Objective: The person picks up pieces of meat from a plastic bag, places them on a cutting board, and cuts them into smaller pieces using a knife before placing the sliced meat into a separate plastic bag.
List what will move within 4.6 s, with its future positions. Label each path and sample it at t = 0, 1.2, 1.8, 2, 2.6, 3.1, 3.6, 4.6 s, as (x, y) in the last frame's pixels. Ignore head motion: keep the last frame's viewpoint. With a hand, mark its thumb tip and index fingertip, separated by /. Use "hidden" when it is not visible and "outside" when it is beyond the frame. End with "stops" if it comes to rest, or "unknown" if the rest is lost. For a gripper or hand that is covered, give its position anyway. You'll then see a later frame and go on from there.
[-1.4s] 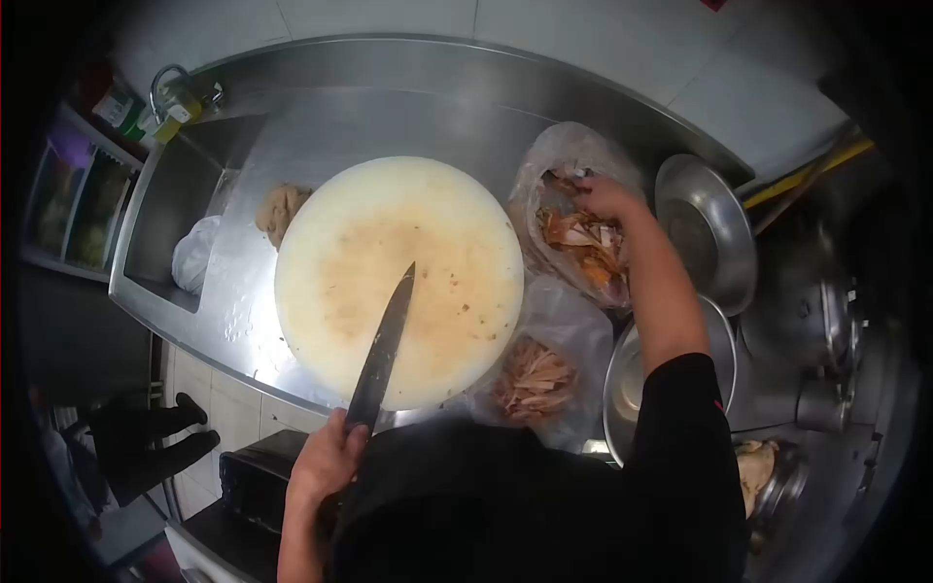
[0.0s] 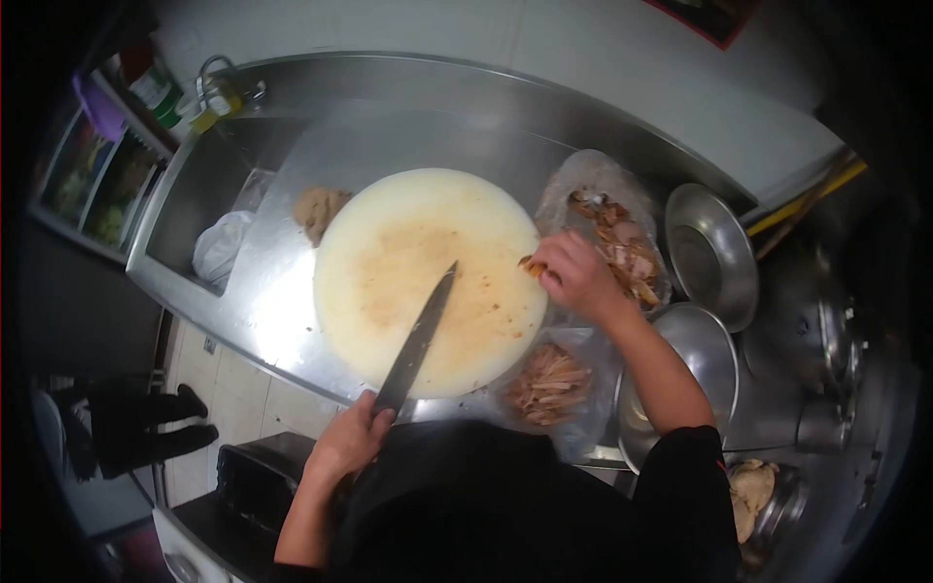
long knife with yellow handle: (408, 357) (359, 390) (386, 360) (389, 366) (362, 370) (377, 357) (366, 362) (446, 372)
small browned strip of meat: (534, 267) (417, 328) (415, 324) (415, 323) (412, 328) (408, 325) (413, 327) hidden
left hand: (389, 412)/(374, 417) (332, 430)/(319, 427) (353, 401)/(338, 402) (346, 418)/(339, 416) (321, 418)/(316, 414) (346, 399)/(336, 395) (337, 403)/(323, 397) (407, 417)/(393, 409)
right hand: (545, 268)/(541, 261) (441, 325)/(439, 327) (523, 311)/(523, 304) (596, 283)/(598, 260) (424, 323)/(426, 325) (422, 323)/(425, 324) (424, 325)/(423, 318) (573, 382)/(584, 355)

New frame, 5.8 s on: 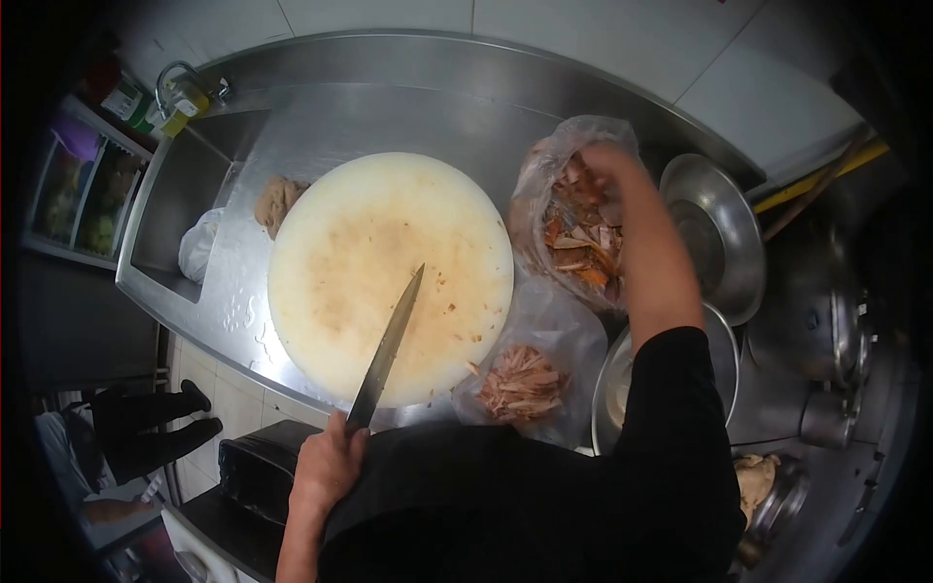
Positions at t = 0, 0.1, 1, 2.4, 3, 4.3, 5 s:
long knife with yellow handle: (382, 364) (381, 364) (383, 361) (384, 363) (320, 365) (323, 424) (334, 411)
thin pale pink piece of meat: hidden hidden hidden (595, 200) (368, 344) (362, 355) (359, 353)
left hand: (361, 437)/(343, 427) (363, 433)/(347, 424) (361, 429)/(346, 415) (361, 431)/(343, 423) (306, 428)/(301, 422) (308, 472)/(304, 485) (320, 461)/(319, 467)
right hand: (572, 138)/(583, 159) (573, 148)/(583, 167) (594, 201)/(581, 194) (587, 187)/(590, 180) (371, 327)/(373, 316) (368, 349)/(365, 338) (361, 353)/(358, 348)

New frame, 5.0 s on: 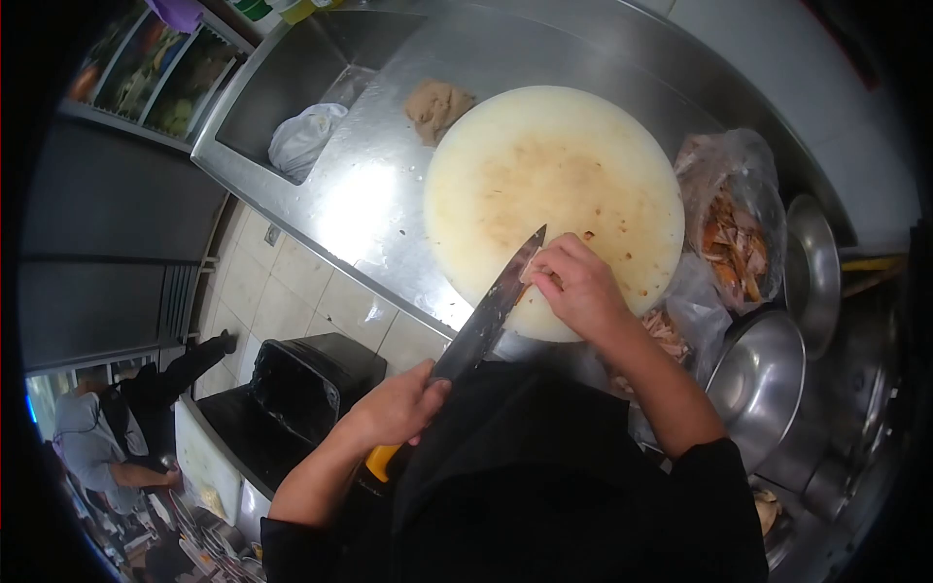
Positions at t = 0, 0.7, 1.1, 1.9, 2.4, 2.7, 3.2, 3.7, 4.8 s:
long knife with yellow handle: (478, 332) (458, 281) (448, 260) (479, 309) (496, 295) (502, 292) (494, 301) (481, 316) (562, 353)
thin pale pink piece of meat: (528, 275) (528, 259) (548, 272) (540, 272) (532, 275) (533, 272) (537, 268) (535, 264) (655, 347)
left hand: (447, 386)/(435, 393) (417, 338)/(403, 328) (415, 325)/(400, 321) (418, 363)/(411, 355) (438, 339)/(432, 330) (450, 339)/(437, 332) (447, 345)/(433, 336) (439, 357)/(423, 347) (512, 378)/(493, 360)
right hand: (535, 276)/(537, 269) (549, 258)/(548, 259) (590, 233)/(589, 227) (549, 278)/(549, 272) (548, 273)/(548, 270) (547, 274)/(548, 270) (557, 273)/(556, 272) (554, 276)/(558, 272) (659, 359)/(666, 344)

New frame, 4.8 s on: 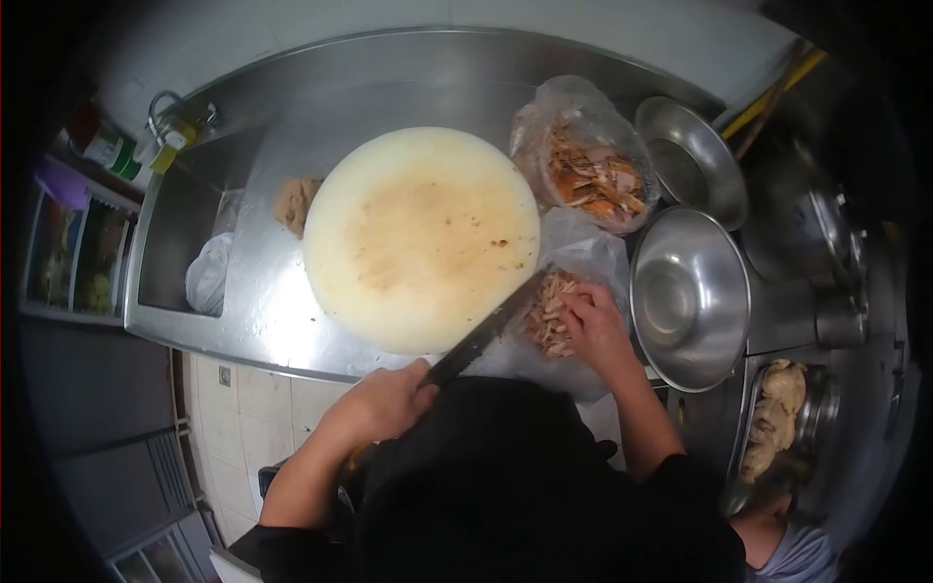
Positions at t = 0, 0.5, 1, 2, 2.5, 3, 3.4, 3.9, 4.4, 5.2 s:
long knife with yellow handle: (466, 350) (419, 326) (409, 335) (421, 322) (372, 342) (376, 355) (375, 359) (398, 338) (384, 320) (338, 316)
thick chunk of meat with browned skin: hidden hidden hidden (542, 161) (426, 265) (416, 285) (417, 282) (415, 280) (406, 277) (415, 278)
left hand: (433, 390)/(414, 383) (410, 391)/(387, 388) (415, 403)/(391, 406) (409, 380)/(391, 376) (370, 409)/(354, 403) (365, 415)/(356, 421) (360, 423)/(349, 431) (401, 386)/(394, 395) (371, 366)/(364, 364) (350, 371)/(337, 376)
right hand: (565, 311)/(563, 295) (579, 163)/(578, 161) (560, 104)/(555, 95) (549, 159)/(532, 144) (444, 260)/(424, 245) (427, 297)/(417, 265) (428, 297)/(418, 262) (427, 300)/(416, 264) (419, 305)/(418, 263) (403, 238)/(395, 219)

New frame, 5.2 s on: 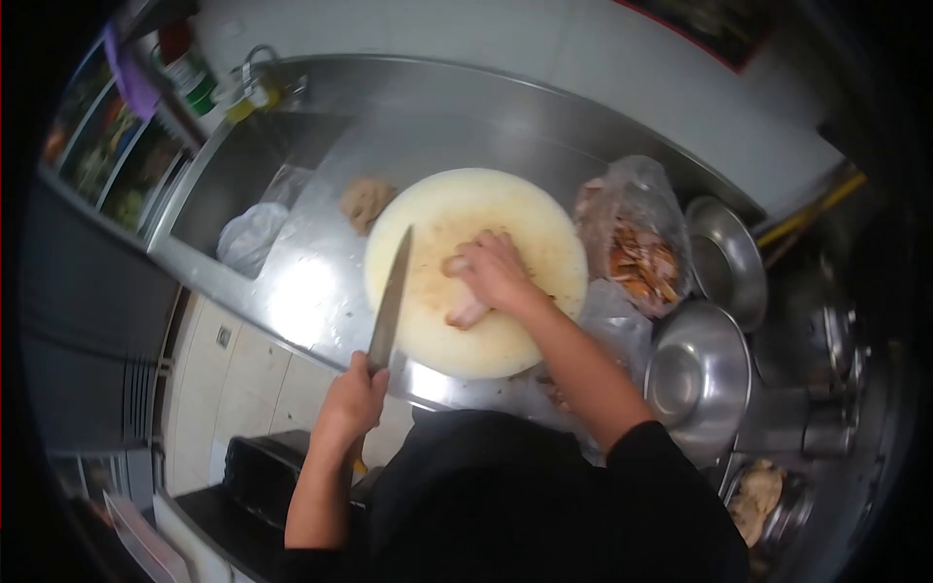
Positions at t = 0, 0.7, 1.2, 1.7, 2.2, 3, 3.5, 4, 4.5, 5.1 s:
long knife with yellow handle: (386, 318) (389, 312) (402, 358) (415, 371) (434, 348) (447, 335) (447, 323) (441, 346) (424, 342) (444, 357)
thick chunk of meat with browned skin: (466, 306) (468, 310) (469, 313) (453, 339) (452, 341) (451, 342) (448, 338) (453, 333) (455, 331) (444, 328)
left hand: (383, 372)/(367, 373) (384, 361)/(368, 365) (384, 413)/(372, 411) (379, 432)/(372, 423) (408, 398)/(402, 388) (425, 384)/(416, 376) (425, 373)/(420, 364) (423, 400)/(421, 391) (406, 388)/(393, 384) (420, 412)/(407, 404)
right hand: (466, 267)/(463, 248) (480, 333)/(462, 324) (482, 317)/(474, 294) (458, 339)/(460, 321) (462, 334)/(464, 323) (466, 332)/(465, 321) (468, 334)/(466, 323) (471, 333)/(467, 322) (469, 335)/(473, 315) (468, 335)/(468, 322)

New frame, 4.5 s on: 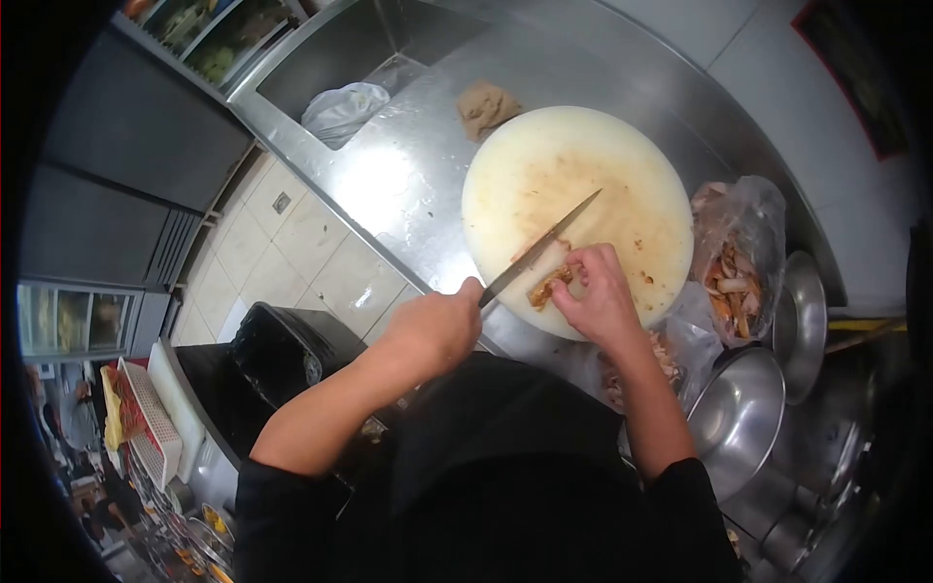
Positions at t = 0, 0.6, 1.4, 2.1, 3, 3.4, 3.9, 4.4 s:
long knife with yellow handle: (513, 271) (525, 295) (541, 279) (554, 286) (473, 265) (482, 261) stops
thick chunk of meat with browned skin: (547, 273) (537, 265) (539, 264) (544, 259) (522, 257) (520, 257) stops
left hand: (474, 313)/(461, 304) (477, 344)/(465, 331) (506, 318)/(491, 309) (503, 344)/(492, 326) (431, 321)/(419, 307) (432, 307)/(422, 301) (435, 292)/(428, 283) (441, 293)/(430, 281)
right hand: (560, 282)/(572, 263) (559, 282)/(565, 269) (558, 285)/(564, 269) (741, 288)/(750, 277) (524, 249)/(522, 244) stops

